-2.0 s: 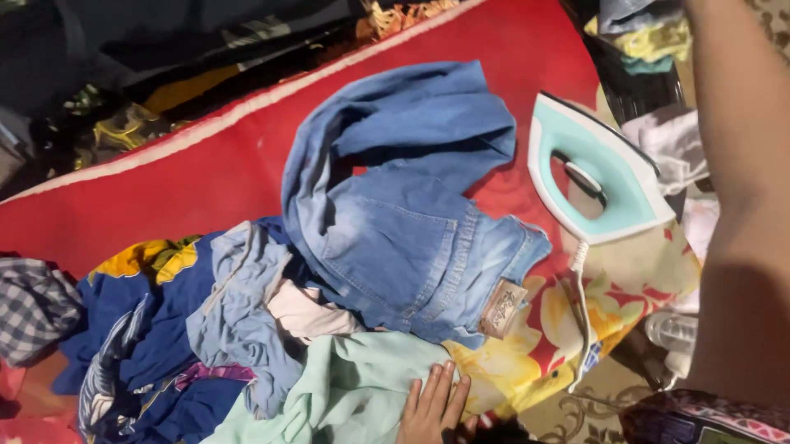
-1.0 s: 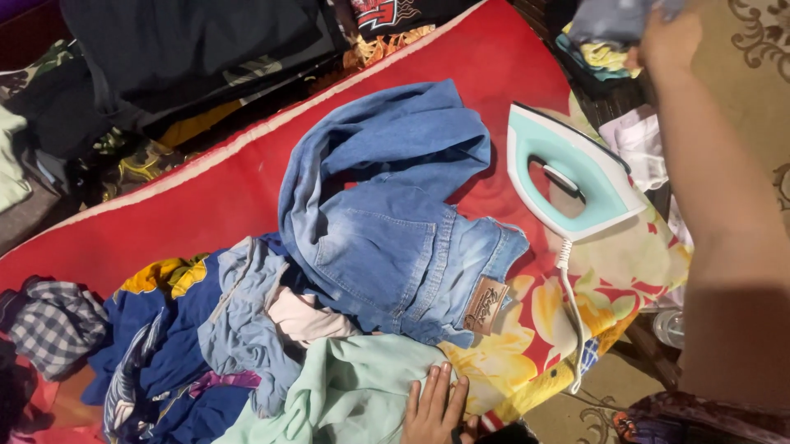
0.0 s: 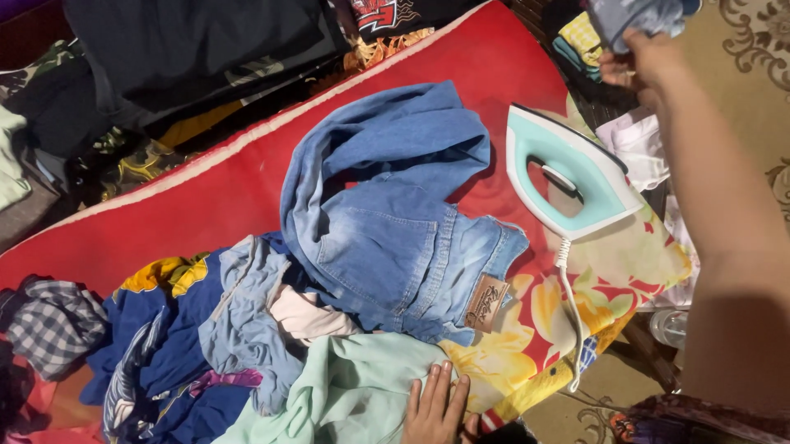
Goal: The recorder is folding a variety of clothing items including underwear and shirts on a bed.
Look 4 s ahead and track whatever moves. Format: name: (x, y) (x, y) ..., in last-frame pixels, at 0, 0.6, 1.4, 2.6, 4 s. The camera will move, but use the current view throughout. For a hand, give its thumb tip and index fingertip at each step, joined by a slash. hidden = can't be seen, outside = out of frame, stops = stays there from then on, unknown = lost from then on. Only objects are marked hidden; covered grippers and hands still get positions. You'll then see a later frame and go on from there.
light blue underwear: (251, 317) (251, 317) (251, 317) outside outside
left hand: (474, 411)/(461, 376) (472, 404)/(463, 368) (425, 427)/(417, 406) outside outside
right hand: (629, 30)/(619, 38) (687, 43)/(681, 73) (456, 382)/(445, 381) outside outside/(394, 431)

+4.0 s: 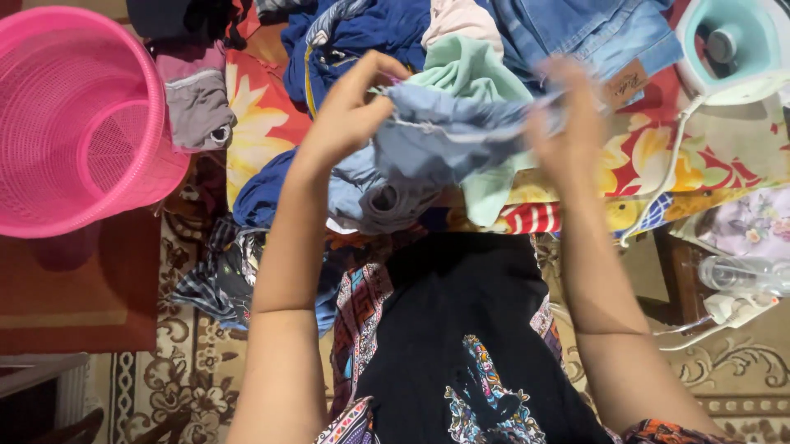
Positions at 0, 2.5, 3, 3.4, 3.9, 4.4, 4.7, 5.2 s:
light blue underwear: (454, 133) (404, 61) (429, 94) (392, 42) (396, 170) (388, 126) (404, 122) (392, 127)
left hand: (387, 102)/(400, 77) (180, 53)/(170, 37) (161, 86)/(135, 92) (157, 113)/(136, 125) (298, 264)/(299, 252) (279, 116)/(259, 100) (393, 97)/(379, 84) (390, 102)/(375, 96)

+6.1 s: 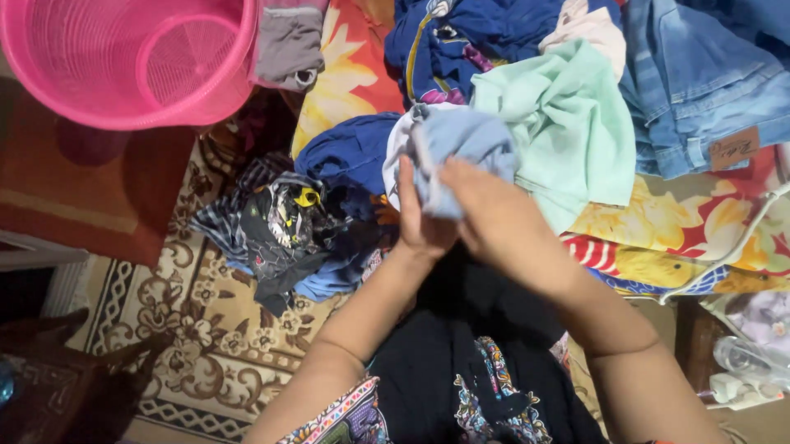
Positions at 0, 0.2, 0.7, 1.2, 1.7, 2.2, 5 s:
light blue underwear: (459, 154) (438, 198) (404, 251) (343, 144) (311, 36) (294, 41) (294, 41)
light blue underwear: (468, 163) (468, 163) (468, 163) (468, 163) (468, 163) (442, 154) (545, 123)
left hand: (400, 159)/(460, 137) (401, 156)/(442, 146) (416, 185)/(456, 191) (369, 145)/(363, 118) (300, 34)/outside (440, 151)/(417, 147) (289, 57)/(262, 45)
right hand: (465, 212)/(448, 163) (459, 266)/(430, 224) (456, 219)/(444, 178) (420, 148)/(441, 104) (545, 206)/(551, 175) (473, 188)/(477, 169) unknown

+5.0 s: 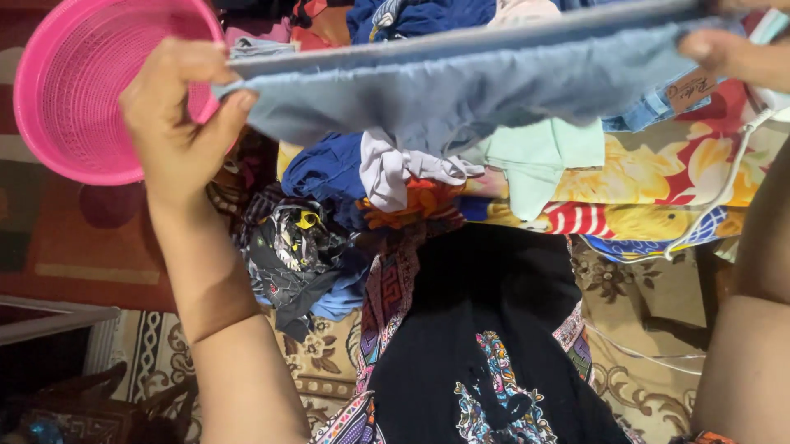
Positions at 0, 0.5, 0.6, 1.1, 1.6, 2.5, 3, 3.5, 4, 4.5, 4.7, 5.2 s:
light blue underwear: (457, 89) (400, 117) (389, 108) (382, 121) (399, 140) (400, 143) (432, 192) (445, 196) (395, 223) (394, 223) (337, 168) (265, 71)
left hand: (251, 88)/(224, 81) (252, 83)/(250, 51) (259, 76)/(257, 49) (258, 111)/(257, 100) (344, 195)/(348, 181) (406, 174)/(407, 154) (422, 172)/(427, 164) (429, 214)/(439, 215) (402, 221)/(406, 187) (384, 224)/(394, 204) (317, 160)/(322, 144) (245, 49)/(230, 42)

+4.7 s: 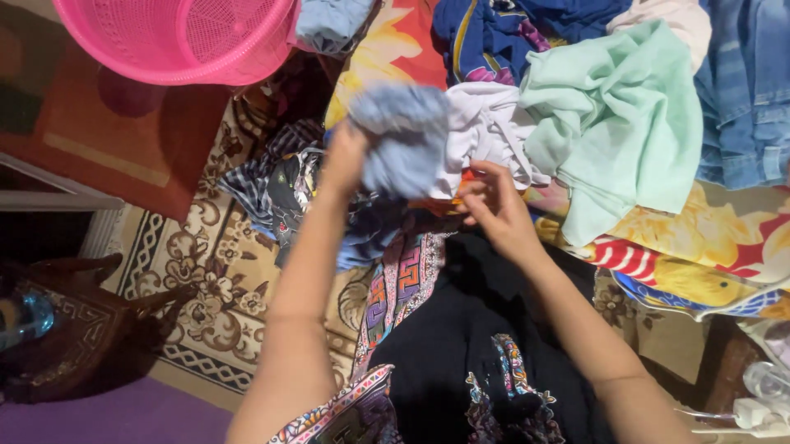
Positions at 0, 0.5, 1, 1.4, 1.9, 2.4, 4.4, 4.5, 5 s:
light blue underwear: (400, 138) outside outside outside (343, 25) stops
white tank top: (484, 133) (484, 133) (484, 133) (484, 133) (454, 127) (510, 146) (665, 133) (577, 172) (521, 168)
left hand: (374, 121)/(382, 104) outside (359, 8)/outside (369, 7)/outside (415, 109)/(420, 94) (481, 80)/(497, 74) (460, 103)/(483, 63) (450, 193)/(460, 182) (429, 129)/(427, 122)
right hand: (467, 201)/(472, 169) (510, 214)/(506, 195) (490, 206)/(484, 194) (505, 186)/(504, 175) (494, 152)/(502, 142) (609, 155)/(637, 119) (784, 217)/(773, 198) (692, 253)/(685, 237) (601, 144)/(597, 133)

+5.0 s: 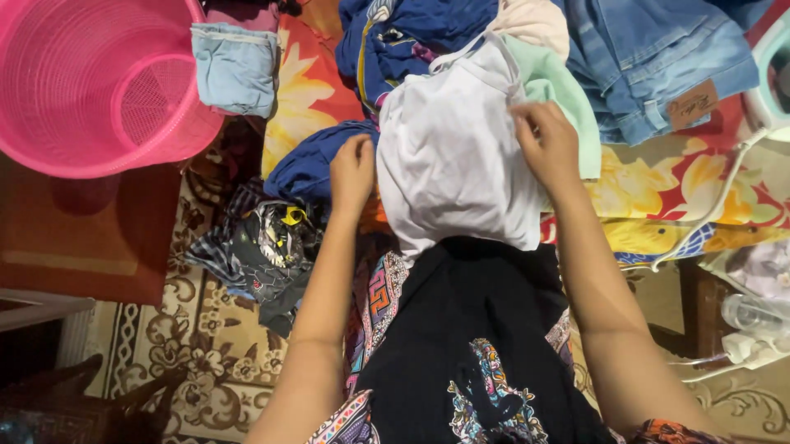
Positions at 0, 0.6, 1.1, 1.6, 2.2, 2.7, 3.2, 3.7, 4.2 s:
white tank top: (457, 158) (472, 162) (481, 171) (522, 149) (518, 125) (450, 27) (448, 121) (447, 128) (448, 128)
left hand: (368, 142)/(366, 136) (421, 159)/(422, 150) (392, 177)/(385, 176) (344, 147)/(317, 139) (307, 94)/(269, 58) outside (356, 173)/(353, 157) (363, 186)/(351, 167) (406, 124)/(396, 123)
right hand: (519, 120)/(513, 111) (532, 107)/(536, 100) (576, 109)/(569, 102) (770, 146)/(763, 125) (781, 94)/outside outside (562, 154)/(553, 148) (541, 171)/(551, 159) (504, 122)/(520, 124)

